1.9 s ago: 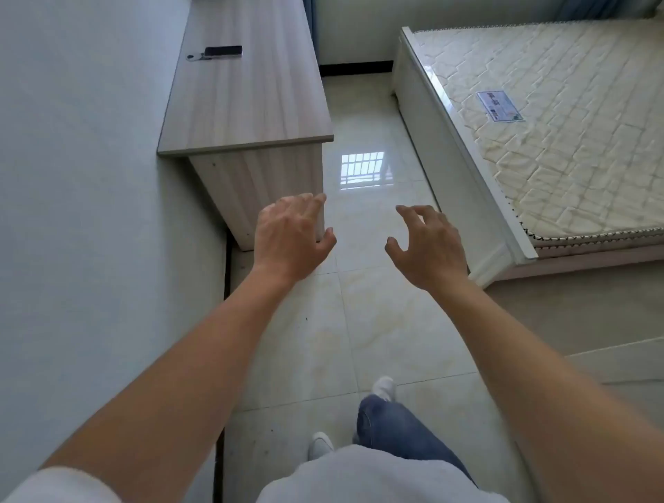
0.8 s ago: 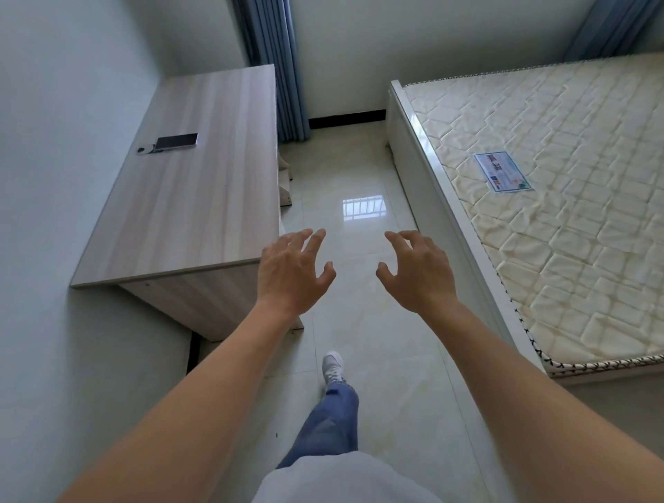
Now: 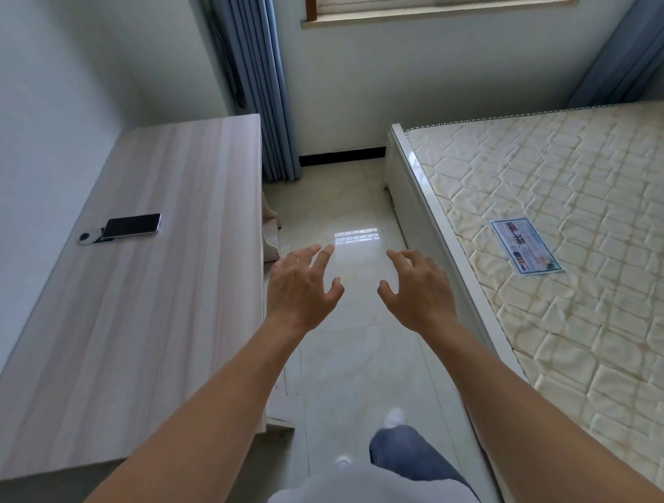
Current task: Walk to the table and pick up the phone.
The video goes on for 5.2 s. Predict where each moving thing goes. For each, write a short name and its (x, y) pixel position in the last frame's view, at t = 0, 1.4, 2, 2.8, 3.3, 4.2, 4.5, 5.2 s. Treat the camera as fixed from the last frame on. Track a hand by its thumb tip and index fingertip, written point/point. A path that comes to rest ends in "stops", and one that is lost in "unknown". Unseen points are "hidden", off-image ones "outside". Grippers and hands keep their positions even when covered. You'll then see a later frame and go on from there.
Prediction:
black smartphone: (132, 225) (132, 225) (132, 225) (132, 225) (127, 227) (133, 200) (131, 167) (148, 166)
left hand: (337, 279)/(326, 249) (253, 128)/(240, 123) (161, 159)/(141, 160) (132, 213)/(118, 230) (128, 214)/(113, 235) (120, 195)/(110, 202) (117, 158)/(106, 164) (133, 161)/(131, 167)
right hand: (382, 284)/(393, 255) (278, 121)/(274, 110) (174, 138)/(163, 131) (149, 189)/(134, 187) (160, 207)/(144, 205) (141, 180)/(129, 183) (136, 154)/(144, 163) (158, 156)/(170, 153)

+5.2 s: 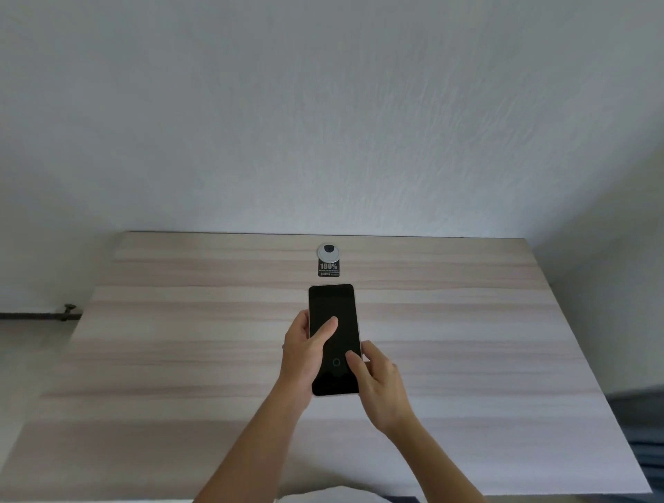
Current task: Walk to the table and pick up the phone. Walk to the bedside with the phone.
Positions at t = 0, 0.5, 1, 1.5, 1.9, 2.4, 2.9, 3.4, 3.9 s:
black smartphone: (335, 339) (241, 395) outside outside outside outside outside hidden hidden
left hand: (336, 320)/(331, 316) (232, 376)/(227, 377) outside outside outside outside unknown
right hand: (350, 355)/(355, 376) (260, 404)/(259, 421) outside outside outside outside outside unknown

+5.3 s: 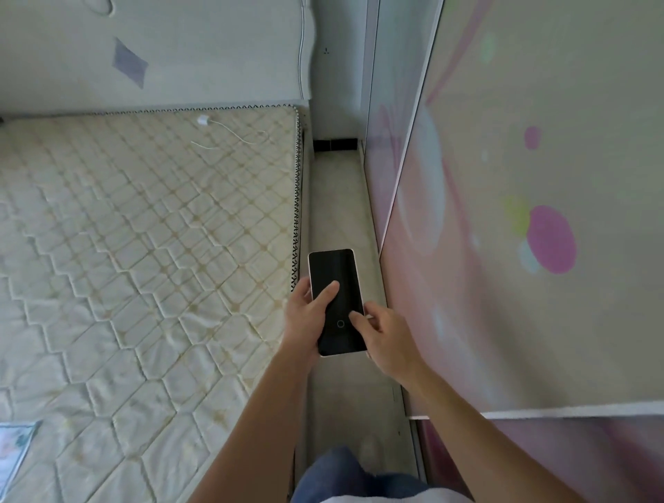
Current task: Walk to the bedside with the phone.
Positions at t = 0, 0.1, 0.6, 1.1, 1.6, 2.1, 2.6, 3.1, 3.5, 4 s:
black smartphone: (337, 302) (336, 286) (320, 187) (307, 121) (314, 78) (319, 45) (313, 25) (285, 10) (253, 14) (234, 29)
left hand: (337, 288)/(332, 285) (335, 274)/(332, 271) (320, 181)/(317, 183) (309, 119)/(308, 123) (314, 77)/(313, 81) (320, 44)/(319, 48) (313, 24)/(312, 29) (284, 9)/(283, 14) (250, 16)/(249, 19) (231, 33)/(227, 36)
right hand: (351, 314)/(350, 326) (349, 297)/(347, 306) (330, 196)/(328, 205) (317, 129)/(312, 132) (322, 84)/(318, 89) (326, 51)/(323, 54) (318, 28)/(316, 33) (292, 14)/(293, 21) (260, 18)/(267, 22) (238, 32)/(248, 33)

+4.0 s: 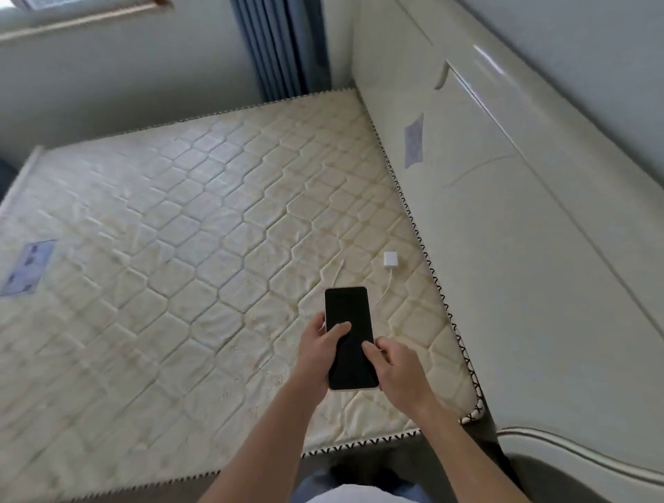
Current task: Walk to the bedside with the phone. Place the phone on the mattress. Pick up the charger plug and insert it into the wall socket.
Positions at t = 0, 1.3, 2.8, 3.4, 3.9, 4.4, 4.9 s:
black smartphone: (351, 338) (352, 308) (353, 302) stops
white charger plug: (390, 259) (390, 259) (388, 259) (396, 286) (435, 364) outside outside
white charging cable: (383, 296) (383, 296) (383, 296) (346, 287) (366, 341) (479, 443) outside
left hand: (349, 329)/(347, 321) (352, 306)/(350, 302) (329, 303)/(320, 281) (330, 302)/(320, 281) (381, 333)/(387, 307) (488, 436)/(529, 430) (599, 501)/outside
right hand: (363, 344)/(368, 369) (357, 309)/(362, 311) (377, 265)/(398, 258) (388, 289)/(402, 288) (421, 369)/(436, 365) (518, 481)/(527, 498) outside

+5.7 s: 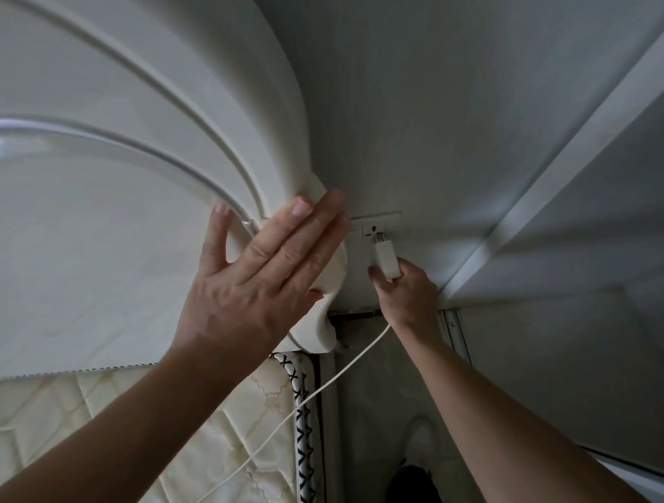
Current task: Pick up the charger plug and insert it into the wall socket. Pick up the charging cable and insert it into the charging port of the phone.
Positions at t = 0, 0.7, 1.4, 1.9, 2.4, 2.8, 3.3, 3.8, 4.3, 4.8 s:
white charger plug: (387, 258) (380, 257) (379, 247) (378, 245) (376, 250) (376, 250) (376, 250) hidden hidden hidden
white charging cable: (296, 410) (294, 407) (298, 392) (295, 394) (277, 417) stops
left hand: (315, 273)/(327, 210) (316, 271)/(328, 207) (304, 270)/(326, 211) (300, 273)/(323, 212) (322, 325)/(336, 231) outside/(228, 388) outside unknown
right hand: (372, 266)/(377, 271) (361, 258)/(370, 253) (366, 241)/(363, 252) (366, 248)/(362, 256) (374, 268)/(394, 251) (394, 439)/(398, 340) outside unknown

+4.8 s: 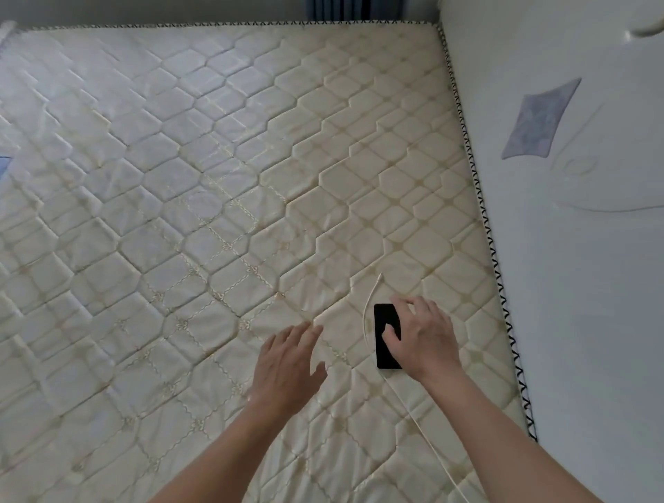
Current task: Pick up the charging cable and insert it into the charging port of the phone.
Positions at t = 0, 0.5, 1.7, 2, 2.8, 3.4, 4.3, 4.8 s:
white charging cable: (411, 417) (411, 417) (366, 384) outside (362, 464) (355, 459) (353, 459) (344, 467)
left hand: (324, 369)/(319, 330) (335, 349)/(327, 300) (345, 345)/(347, 307) (388, 360)/(398, 333) (394, 355)/(401, 318) (396, 357)/(402, 318) (396, 358)/(402, 318) (394, 360)/(395, 303)
right hand: (389, 331)/(394, 308) (374, 286)/(383, 282) (393, 350)/(393, 354) (408, 408)/(407, 416) (395, 384)/(395, 393) (394, 384)/(395, 394) (389, 382)/(394, 391) (389, 380)/(393, 387)

